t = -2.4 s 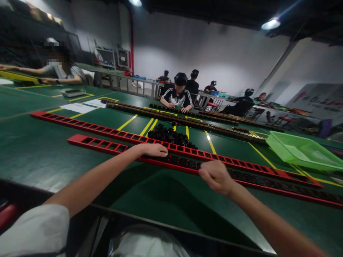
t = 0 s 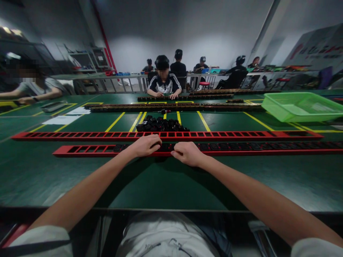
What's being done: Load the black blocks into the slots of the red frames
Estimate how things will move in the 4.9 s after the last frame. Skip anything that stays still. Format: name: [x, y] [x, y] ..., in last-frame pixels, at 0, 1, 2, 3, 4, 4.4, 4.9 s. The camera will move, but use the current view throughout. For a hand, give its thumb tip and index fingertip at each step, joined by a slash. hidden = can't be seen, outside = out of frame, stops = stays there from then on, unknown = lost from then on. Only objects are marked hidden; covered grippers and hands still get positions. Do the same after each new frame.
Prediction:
long red slotted frame filled with black blocks: [206, 148] [206, 148] [206, 148] [203, 149] [193, 150] [190, 149] [190, 149]
left hand: [160, 146]/[162, 145] [163, 150]/[167, 144] [164, 150]/[165, 145] [170, 155]/[168, 144] [170, 157]/[166, 148] [171, 156]/[168, 146] [172, 156]/[175, 143]
right hand: [172, 152]/[179, 156] [173, 153]/[168, 148] [172, 154]/[167, 147] [185, 157]/[188, 148] [174, 156]/[168, 147] [175, 156]/[173, 149] [184, 158]/[183, 146]

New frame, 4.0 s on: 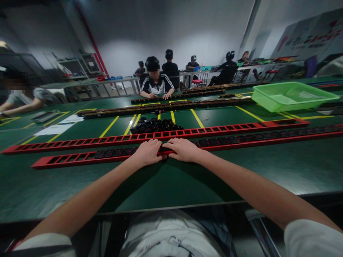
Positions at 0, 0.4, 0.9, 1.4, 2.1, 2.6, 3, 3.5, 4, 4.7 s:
long red slotted frame filled with black blocks: [188, 148] [185, 147] [185, 147] [180, 148] [177, 149] stops
left hand: [165, 156]/[161, 148] [166, 156]/[163, 146] [167, 155]/[169, 142] [168, 157]/[169, 142] [165, 157]/[168, 146] [165, 157]/[167, 147] [165, 157]/[167, 148] [165, 157]/[167, 146] stops
right hand: [169, 155]/[163, 146] [170, 155]/[168, 148] [180, 156]/[177, 144] [172, 155]/[173, 147] [172, 157]/[163, 149] [172, 157]/[163, 149] [172, 157]/[164, 149] [172, 157]/[171, 150] [180, 156]/[175, 146] [219, 150]/[214, 140]

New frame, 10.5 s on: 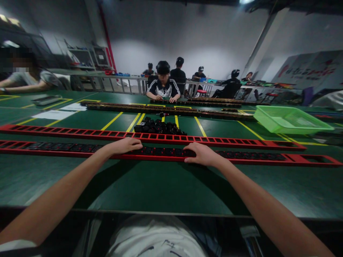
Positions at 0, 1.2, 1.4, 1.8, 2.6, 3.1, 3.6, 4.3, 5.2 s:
left hand: [143, 146]/[139, 150] [153, 152]/[154, 154] [154, 153]/[154, 153] [155, 151]/[153, 153] [154, 155]/[154, 152] [153, 156]/[156, 150] [160, 154]/[159, 150] [174, 155]/[173, 150] [175, 161]/[183, 154]
right hand: [185, 160]/[183, 150] [185, 160]/[183, 150] [184, 160]/[183, 150] [184, 160]/[183, 150] [184, 160]/[183, 150] [185, 160]/[183, 150] [184, 161]/[183, 151] [184, 160]/[183, 151] [186, 153]/[182, 151]

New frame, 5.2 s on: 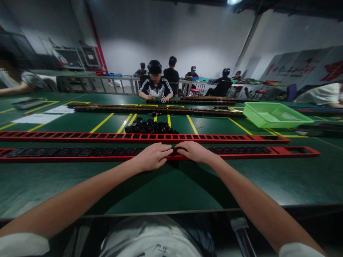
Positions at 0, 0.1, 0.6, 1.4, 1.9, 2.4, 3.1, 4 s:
long red slotted frame filled with black blocks: [152, 154] [152, 154] [152, 155] [152, 154] [143, 154] stops
left hand: [167, 160]/[174, 153] [167, 159]/[174, 153] [166, 160]/[174, 153] [171, 159]/[170, 146] [167, 154]/[167, 150] [167, 154]/[168, 152] stops
right hand: [177, 152]/[173, 150] [178, 151]/[174, 149] [178, 156]/[176, 149] [187, 161]/[182, 150] [173, 160]/[168, 149] [175, 159]/[169, 151] stops

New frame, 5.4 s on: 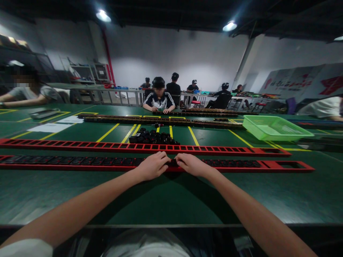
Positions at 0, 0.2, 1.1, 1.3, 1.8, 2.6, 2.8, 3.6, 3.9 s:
long red slotted frame filled with black blocks: [147, 164] [147, 164] [147, 164] [147, 164] [139, 163] stops
right hand: [178, 163]/[177, 165] [178, 163]/[175, 164] [178, 164]/[173, 161] [181, 168]/[177, 160] [176, 170]/[173, 159] [181, 171]/[177, 164] [182, 172]/[177, 163] [182, 171]/[180, 164] [182, 171]/[180, 164]

